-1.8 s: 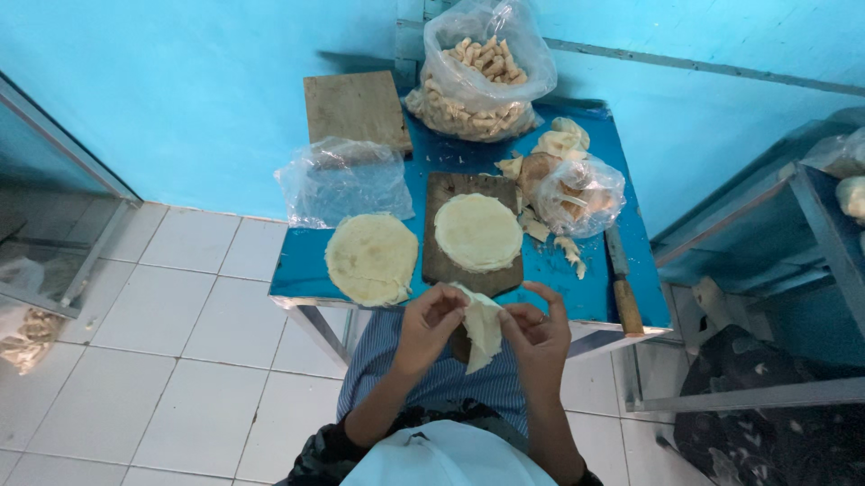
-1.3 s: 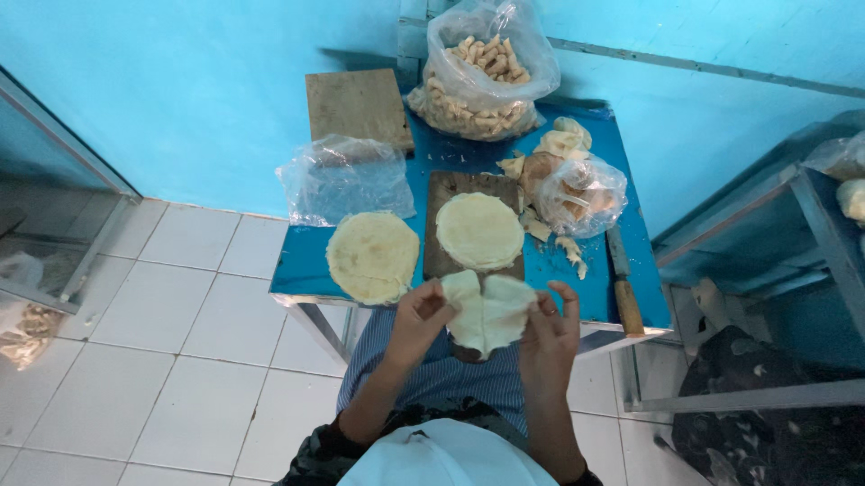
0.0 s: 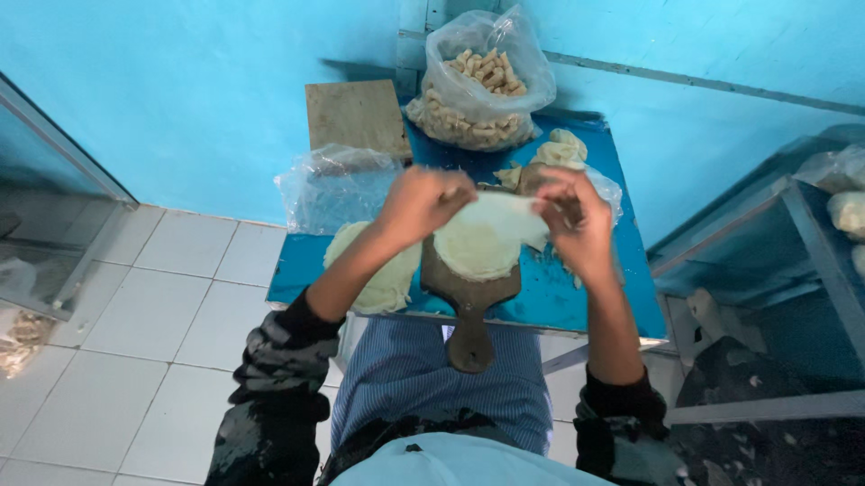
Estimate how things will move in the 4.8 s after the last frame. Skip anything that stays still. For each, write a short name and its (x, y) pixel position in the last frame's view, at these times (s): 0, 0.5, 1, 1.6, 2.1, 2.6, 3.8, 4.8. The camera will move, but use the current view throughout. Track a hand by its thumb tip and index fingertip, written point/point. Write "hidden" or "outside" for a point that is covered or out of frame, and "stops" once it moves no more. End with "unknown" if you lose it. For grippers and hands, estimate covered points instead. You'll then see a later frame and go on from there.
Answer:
thin round pastry wrapper: (492, 224) (476, 228) (474, 237) (481, 261) (475, 238) stops
left hand: (468, 208)/(462, 205) (443, 246)/(435, 246) (441, 256)/(448, 234) (469, 268)/(493, 238) (454, 210)/(461, 184) (453, 208)/(456, 181) (477, 258)/(478, 253) (372, 292)/(375, 271)
right hand: (538, 216)/(542, 187) (505, 258)/(503, 243) (514, 274)/(502, 264) (512, 272)/(524, 216) (497, 215)/(511, 177) (500, 209)/(512, 177) (516, 267)/(503, 246) (538, 286)/(508, 262)

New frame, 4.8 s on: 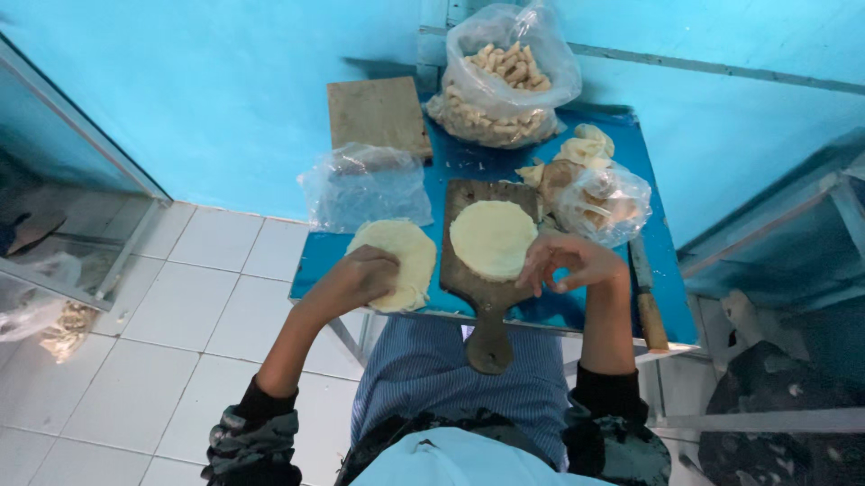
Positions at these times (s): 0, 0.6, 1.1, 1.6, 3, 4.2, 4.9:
stack of round pastry wrappers: (392, 265) (392, 265) (403, 259) (405, 263) (401, 281) (306, 255) (334, 256)
thin round pastry wrapper: hidden hidden hidden hidden (420, 275) (506, 246) (524, 241)
left hand: (391, 291)/(394, 271) (370, 256)/(352, 247) (391, 268)/(389, 250) (387, 273)/(386, 259) (401, 271)/(402, 260) (268, 281)/(264, 255) (292, 263)/(304, 238)
right hand: (560, 288)/(529, 263) (404, 287)/(393, 238) (395, 269)/(414, 206) (400, 267)/(410, 218) (414, 271)/(416, 229) (551, 246)/(569, 212) (547, 227)/(559, 191)

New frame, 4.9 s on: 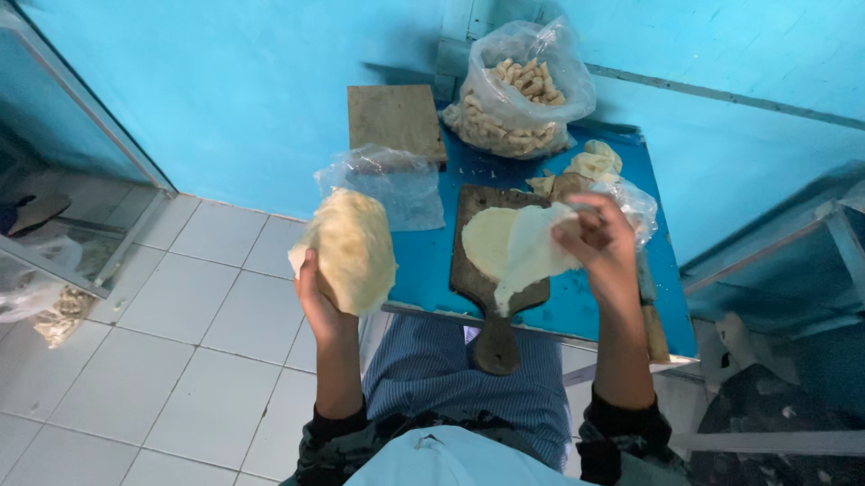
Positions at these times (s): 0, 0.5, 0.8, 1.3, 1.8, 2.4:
stack of round pastry wrappers: (350, 251) (403, 264) (401, 264) (390, 259) stops
thin round pastry wrapper: (535, 247) (528, 177) (510, 240) (509, 242) (503, 247) (502, 246)
left hand: (309, 255)/(321, 232) (377, 249)/(386, 240) (391, 231)/(373, 231) (478, 273)/(490, 256) (478, 274)/(484, 265) (480, 273)/(480, 266)
right hand: (559, 235)/(572, 201) (545, 200)/(529, 185) (525, 278)/(510, 255) (517, 278)/(514, 264) (547, 234)/(549, 213) (535, 219)/(536, 196)

